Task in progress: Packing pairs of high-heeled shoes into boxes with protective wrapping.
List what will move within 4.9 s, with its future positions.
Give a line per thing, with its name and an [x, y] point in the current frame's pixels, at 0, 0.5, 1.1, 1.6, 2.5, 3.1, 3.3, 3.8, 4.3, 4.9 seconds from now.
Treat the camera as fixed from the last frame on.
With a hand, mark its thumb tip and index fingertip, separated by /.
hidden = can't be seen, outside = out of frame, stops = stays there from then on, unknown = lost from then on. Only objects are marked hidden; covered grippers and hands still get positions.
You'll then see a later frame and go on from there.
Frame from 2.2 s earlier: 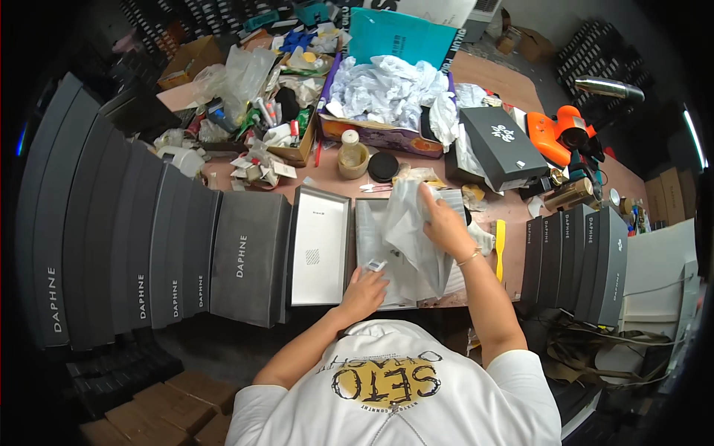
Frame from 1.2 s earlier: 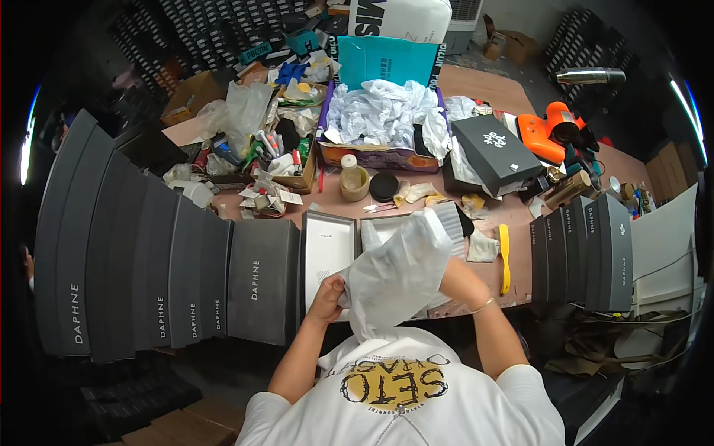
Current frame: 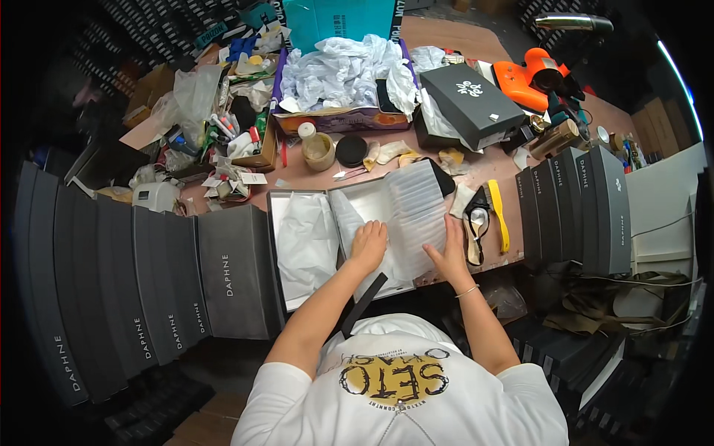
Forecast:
white translucent shoe bag: [347, 221] [347, 221] [347, 221] [383, 225] [443, 234] stops
white foam wrapping sheet: [415, 219] [417, 220] [278, 264] [291, 255] [291, 263] [279, 270] [279, 269] [280, 267] [283, 260] [281, 257]
open gray shoe box: [374, 240] [374, 240] [374, 240] [374, 240] [374, 240] [374, 240] [374, 240] [374, 240] [374, 240] [417, 265]
small white printed packet: [380, 224] [376, 217] [311, 250] [315, 239] [337, 263] hidden hidden hidden hidden hidden
white and blue product tag: hidden hidden hidden hidden hidden [352, 204] [345, 209] [364, 250] [386, 298] [476, 295]
left hand: [384, 244]/[384, 231] [376, 223]/[377, 214] [314, 247]/[317, 238] [319, 241]/[317, 232] [334, 256]/[343, 255] [272, 267]/[291, 267] [278, 269]/[294, 268] [275, 269]/[292, 267] [262, 252]/[289, 242] [262, 244]/[286, 234]
right hand: [426, 244]/[451, 212] [430, 260]/[435, 246] [337, 306]/[328, 294] [401, 255]/[405, 239] [349, 271]/[344, 261] [355, 243]/[354, 236] [349, 217]/[349, 210] [352, 225]/[356, 214] [392, 300]/[390, 294] [460, 302]/[465, 291]

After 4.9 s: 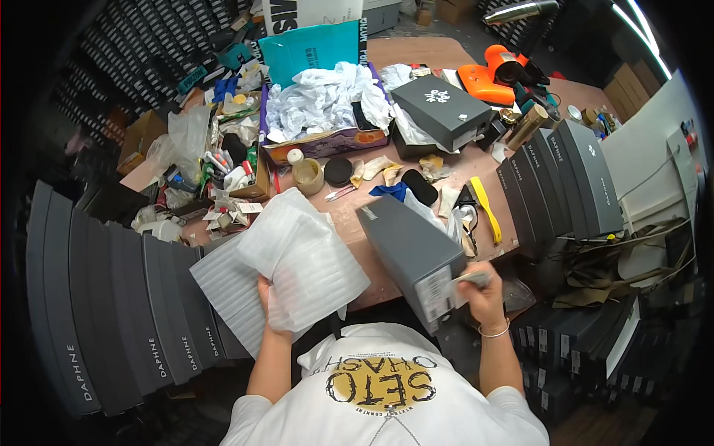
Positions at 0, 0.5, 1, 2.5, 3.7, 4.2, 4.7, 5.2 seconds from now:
black slingback high-heeled shoe: [466, 216] [466, 216] [466, 216] [466, 216] [375, 246] [373, 276] [369, 271] [346, 275]
white foam wrapping sheet: [284, 271] [297, 262] [379, 232] [368, 258] [377, 231] stops
open gray shoe box: [411, 256] [382, 250] stops
black polishing sponge: [419, 186] [419, 186] [419, 186] [419, 186] [419, 186] [418, 185] [375, 173] [363, 248]
small white printed packet: hidden hidden [384, 239] [364, 241] stops
white and blue product tag: [473, 279] [400, 285] [475, 212] [374, 246] stops
left hand: [265, 264]/[288, 252] [313, 255]/[333, 252] [373, 233]/[373, 230] [355, 267]/[338, 253] [336, 233]/[353, 231] [350, 244]/[374, 242] [340, 253]/[365, 245] [321, 254]/[342, 247]
right hand: [458, 287]/[462, 276] [394, 297]/[391, 288] [472, 215]/[472, 208] [401, 257]/[408, 242] [405, 275]/[390, 267] [423, 196]/[427, 186] [383, 178]/[377, 159] [357, 241]/[348, 229]

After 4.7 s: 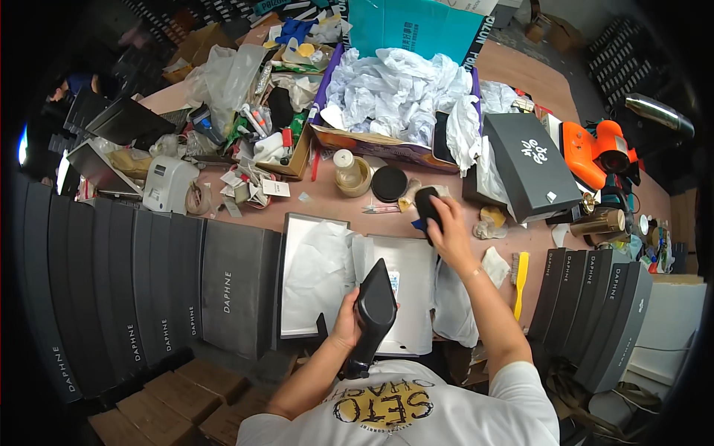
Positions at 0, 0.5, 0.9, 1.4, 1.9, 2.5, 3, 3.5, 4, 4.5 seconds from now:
black slingback high-heeled shoe: [374, 314] [335, 324] [354, 384] [302, 369] [301, 392] [317, 429] [318, 381] [296, 336] [329, 321] [340, 401]
white translucent shoe bag: [455, 303] [455, 303] [455, 303] [455, 303] [455, 303] [455, 303] [455, 303] [455, 303] [455, 303] [437, 287]
black polishing sponge: [428, 212] [376, 307] [364, 327] [339, 334] [345, 360] [349, 325] [345, 325] [381, 338] [482, 260] [488, 257]
left hand: [352, 285]/[382, 282] [331, 280]/[357, 278] [347, 305]/[371, 301] [339, 267]/[357, 278] [335, 283]/[359, 286] [343, 295]/[370, 293] [321, 251]/[344, 254] [281, 233]/[303, 227] [324, 243]/[318, 228] [414, 308]/[402, 270]
right hand: [434, 219]/[437, 196] [373, 293]/[370, 277] [362, 327]/[366, 326] [353, 339]/[350, 334] [363, 360]/[352, 357] [365, 321]/[363, 316] [365, 334]/[359, 326] [385, 345]/[375, 332] [471, 276]/[485, 261] [437, 320]/[442, 308]

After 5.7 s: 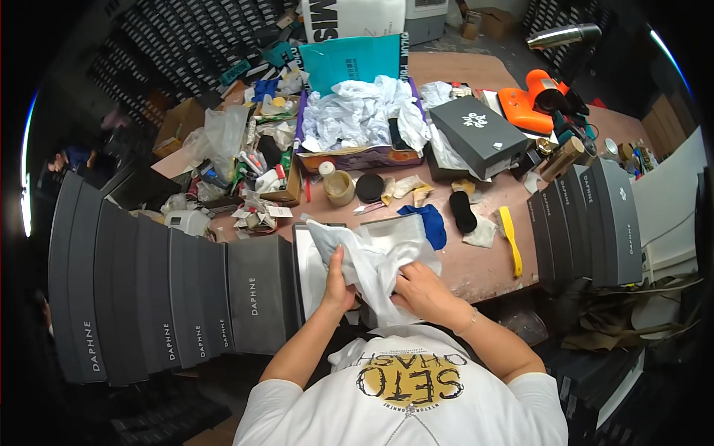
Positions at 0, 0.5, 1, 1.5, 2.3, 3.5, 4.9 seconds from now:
black slingback high-heeled shoe: hidden [464, 287] [459, 302] [423, 256] [367, 264] [379, 284] [346, 250]
white translucent shoe bag: [374, 268] [394, 279] [397, 262] [386, 249] stops
black polishing sponge: [463, 211] [463, 211] [463, 211] [463, 211] [374, 180] [371, 303] [401, 281]
left hand: [336, 248]/[356, 245] [352, 267]/[356, 251] [351, 230]/[358, 223] [424, 272]/[435, 268] [378, 283]/[385, 266] [344, 282]/[387, 278] [312, 239]/[353, 229]
right hand: [397, 297]/[394, 285] [449, 305]/[440, 285] [475, 313]/[473, 299] [434, 295]/[419, 303] [382, 191]/[373, 177] [382, 314]/[377, 307] [408, 301]/[395, 286]

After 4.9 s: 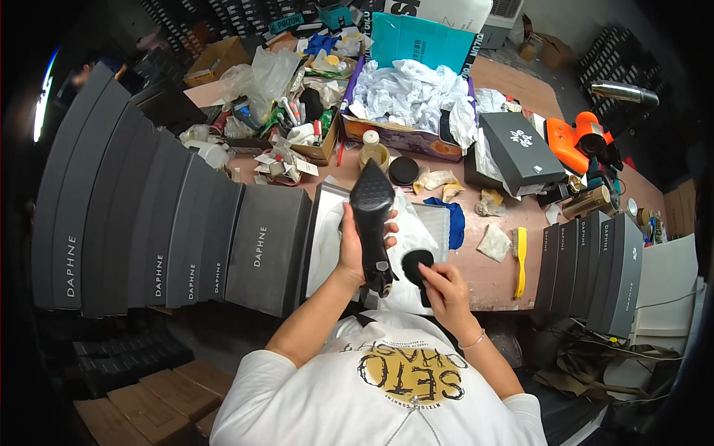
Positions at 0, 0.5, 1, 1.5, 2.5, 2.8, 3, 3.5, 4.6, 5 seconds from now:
black slingback high-heeled shoe: [354, 233] [354, 233] [354, 233] [354, 233] [353, 236] [351, 236] [343, 228] [391, 260] stops
black slingback high-heeled shoe: [373, 223] [391, 236] [441, 265] [436, 241] [428, 240] [406, 253] [438, 242] [433, 260] [484, 251] [476, 250]
black polishing sponge: [418, 269] [398, 269] [466, 215] [472, 205] stops
left hand: [341, 202]/[385, 203] [357, 224]/[401, 234] [429, 279]/[428, 279] [411, 257]/[414, 243] [346, 253]/[339, 248] [347, 253]/[343, 247] [335, 254]/[338, 246] [393, 276]/[409, 275] [395, 265]/[417, 269] [393, 265]/[416, 268]
right hand: [421, 290]/[413, 272] [409, 274]/[402, 258] [468, 220]/[474, 208] [444, 246]/[455, 226] [417, 279]/[438, 249] [406, 285]/[423, 256] [437, 280]/[451, 253] [454, 285]/[417, 272] [469, 274]/[487, 261] [456, 268]/[462, 252]

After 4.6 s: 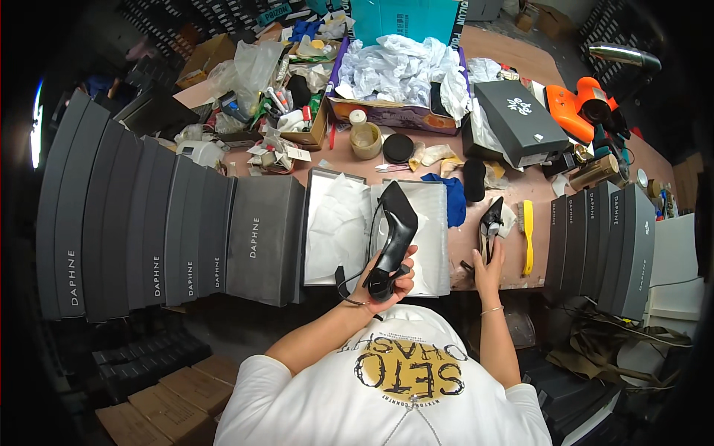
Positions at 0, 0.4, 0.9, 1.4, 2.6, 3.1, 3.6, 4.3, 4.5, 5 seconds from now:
black slingback high-heeled shoe: [394, 237] [392, 240] [396, 219] [399, 226] [412, 262] [441, 242] [454, 225] [390, 278] [390, 288] [394, 334]
white translucent shoe bag: [337, 223] [337, 223] [337, 223] [337, 223] [337, 223] [342, 239] [344, 210] [355, 233] [335, 253] [350, 264]
left hand: [392, 247]/[415, 251] [390, 247]/[414, 250] [398, 251]/[391, 239] [406, 262]/[395, 248] [407, 237]/[417, 227] [364, 187]/[358, 185] [345, 169]/[347, 165] [340, 265]/[350, 243] [333, 293]/[336, 275] [350, 293]/[348, 276]
right hand: [475, 254]/[494, 240] [458, 248]/[465, 230] [391, 286]/[423, 228] [395, 292]/[426, 234] [420, 296]/[438, 253] [448, 285]/[457, 251] [475, 245]/[441, 240] [422, 262]/[392, 263] [398, 258]/[379, 249] [409, 326]/[395, 304]

